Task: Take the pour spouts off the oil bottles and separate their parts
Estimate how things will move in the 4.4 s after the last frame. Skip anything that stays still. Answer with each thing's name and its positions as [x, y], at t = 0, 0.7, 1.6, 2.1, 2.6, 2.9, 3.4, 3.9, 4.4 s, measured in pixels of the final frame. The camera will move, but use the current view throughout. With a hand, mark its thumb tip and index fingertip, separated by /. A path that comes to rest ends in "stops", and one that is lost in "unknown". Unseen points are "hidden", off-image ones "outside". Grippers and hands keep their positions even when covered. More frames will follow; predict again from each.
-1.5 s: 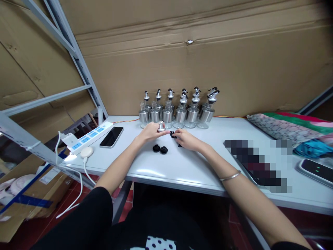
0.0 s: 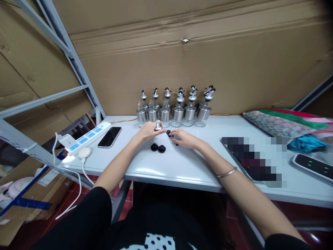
silver pour spout: [158, 126] [158, 126] [166, 130] [167, 128] [156, 120] [156, 117] [154, 117] [155, 117] [157, 118]
small black spout cap: hidden hidden [170, 127] [171, 128] [175, 127] [176, 131] [176, 138] [177, 143] [178, 145]
left hand: [167, 130]/[161, 130] [166, 129]/[161, 130] [169, 134]/[170, 129] [166, 128]/[168, 126] [157, 120]/[158, 119] [158, 121]/[157, 118] [157, 119]/[155, 115] [158, 120]/[157, 117] [160, 122]/[159, 119]
right hand: [172, 140]/[167, 136] [172, 139]/[167, 137] [171, 127]/[171, 130] [171, 124]/[174, 133] [174, 125]/[176, 130] [175, 130]/[176, 136] [177, 138]/[177, 141] [176, 141]/[177, 144] [174, 145]/[175, 146]

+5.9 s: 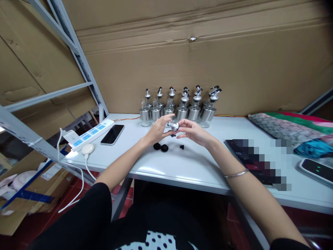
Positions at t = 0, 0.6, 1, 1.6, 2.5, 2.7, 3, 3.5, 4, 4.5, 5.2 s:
silver pour spout: [174, 126] [174, 129] [169, 129] [169, 127] [169, 127] [168, 127] [167, 127] [166, 129] [167, 125] [168, 127] [165, 127]
left hand: [176, 133]/[174, 122] [178, 136]/[178, 126] [175, 138]/[170, 130] [175, 134]/[171, 126] [173, 133]/[174, 124] [172, 134]/[172, 124] [170, 135]/[170, 125] [169, 136]/[167, 127] [173, 130]/[171, 122] [171, 132]/[172, 124] [169, 133]/[168, 124]
right hand: [177, 129]/[178, 127] [177, 129]/[178, 127] [172, 132]/[174, 130] [172, 130]/[174, 126] [172, 126]/[176, 126] [170, 128]/[176, 128] [171, 130]/[174, 132] [172, 132]/[169, 136] [171, 127]/[171, 127] [171, 128]/[172, 127] [172, 130]/[169, 129]

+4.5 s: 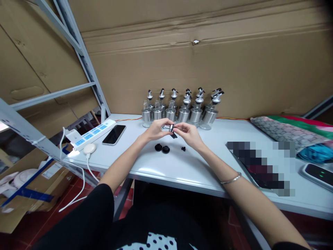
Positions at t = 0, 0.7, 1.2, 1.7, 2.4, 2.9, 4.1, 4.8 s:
silver pour spout: [170, 128] [167, 128] [167, 128] [171, 129] [169, 128] [167, 125] [153, 120] [155, 130]
round black spout stopper: [173, 128] [171, 128] [171, 128] [175, 129] [175, 129] [174, 126] [177, 127] [168, 143]
left hand: [173, 134]/[174, 126] [171, 134]/[170, 125] [172, 133]/[171, 127] [176, 135]/[175, 126] [175, 134]/[173, 127] [174, 129]/[172, 125] [156, 124]/[157, 118] [154, 136]/[157, 124]
right hand: [173, 129]/[174, 128] [174, 132]/[171, 130] [175, 132]/[171, 131] [176, 129]/[176, 132] [174, 131]/[175, 130] [177, 129]/[176, 124] [178, 129]/[179, 128] [175, 142]/[168, 140]

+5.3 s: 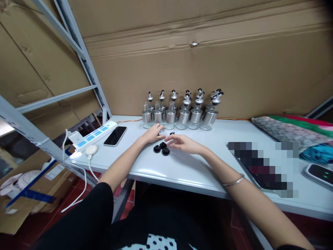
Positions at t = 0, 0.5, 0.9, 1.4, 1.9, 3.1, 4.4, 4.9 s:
steel-sleeved glass oil bottle: [183, 118] [183, 118] [183, 118] [183, 118] [198, 115] [193, 120] [187, 122] [185, 122]
silver pour spout: [186, 101] [186, 101] [186, 101] [187, 100] [197, 92] [193, 109] [185, 110] [186, 113]
black spout lever: hidden hidden hidden [188, 95] [194, 84] [193, 103] [187, 108] [188, 111]
left hand: [165, 136]/[165, 130] [165, 135]/[165, 129] [171, 122]/[172, 115] [190, 105]/[187, 98] [204, 91]/[201, 84] [210, 124]/[213, 118] [184, 112]/[190, 110] [185, 119]/[187, 119]
right hand: [171, 147]/[166, 143] [172, 145]/[168, 142] [174, 135]/[172, 133] [188, 121]/[186, 118] [184, 123]/[200, 107] [183, 127]/[191, 109] [183, 129]/[189, 117] [188, 128]/[188, 122]

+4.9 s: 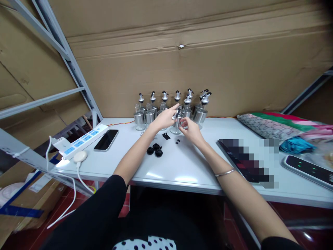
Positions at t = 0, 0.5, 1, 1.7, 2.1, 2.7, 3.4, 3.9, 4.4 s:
silver pour spout: [176, 115] [175, 121] [174, 120] [170, 138] [171, 140] [172, 140] [174, 136] [172, 130] [172, 126]
small black spout cap: hidden [177, 127] [177, 140] [177, 141] [177, 142] [177, 141] [180, 140] [177, 144] [174, 147]
black spout lever: [178, 112] [176, 119] [175, 118] [173, 136] [174, 138] [175, 137] [178, 135] [176, 128] [175, 124]
left hand: [176, 120]/[178, 119] [176, 128]/[177, 113] [176, 126]/[177, 114] [162, 151]/[164, 146] [162, 154]/[165, 149] [163, 154]/[166, 147] [168, 142]/[173, 139] [168, 138]/[171, 134] [170, 134]/[172, 131]
right hand: [180, 128]/[179, 122] [177, 134]/[175, 127] [177, 140]/[177, 141] [180, 141]/[176, 142] [182, 142]/[177, 141] [179, 143]/[176, 144] [184, 140]/[181, 141] [179, 145]/[175, 145] [172, 134]/[173, 135]

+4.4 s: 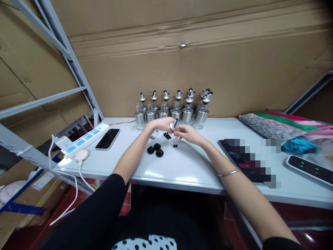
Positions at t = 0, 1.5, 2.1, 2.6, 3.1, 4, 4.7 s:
silver pour spout: [173, 125] [169, 118] [170, 118] [170, 119] [170, 120] [172, 128] [167, 126]
black spout lever: [176, 123] [173, 115] [174, 115] [174, 116] [174, 117] [175, 124] [175, 135]
left hand: [171, 134]/[173, 131] [175, 129]/[169, 125] [176, 129]/[170, 125] [175, 130]/[170, 125] [175, 130]/[170, 125] [175, 140]/[171, 137] [164, 132]/[166, 129]
right hand: [173, 133]/[174, 134] [174, 144]/[173, 147] [173, 147]/[173, 148] [172, 148]/[174, 148] [174, 149]/[174, 148] [173, 127]/[172, 123] [177, 135]/[175, 136]

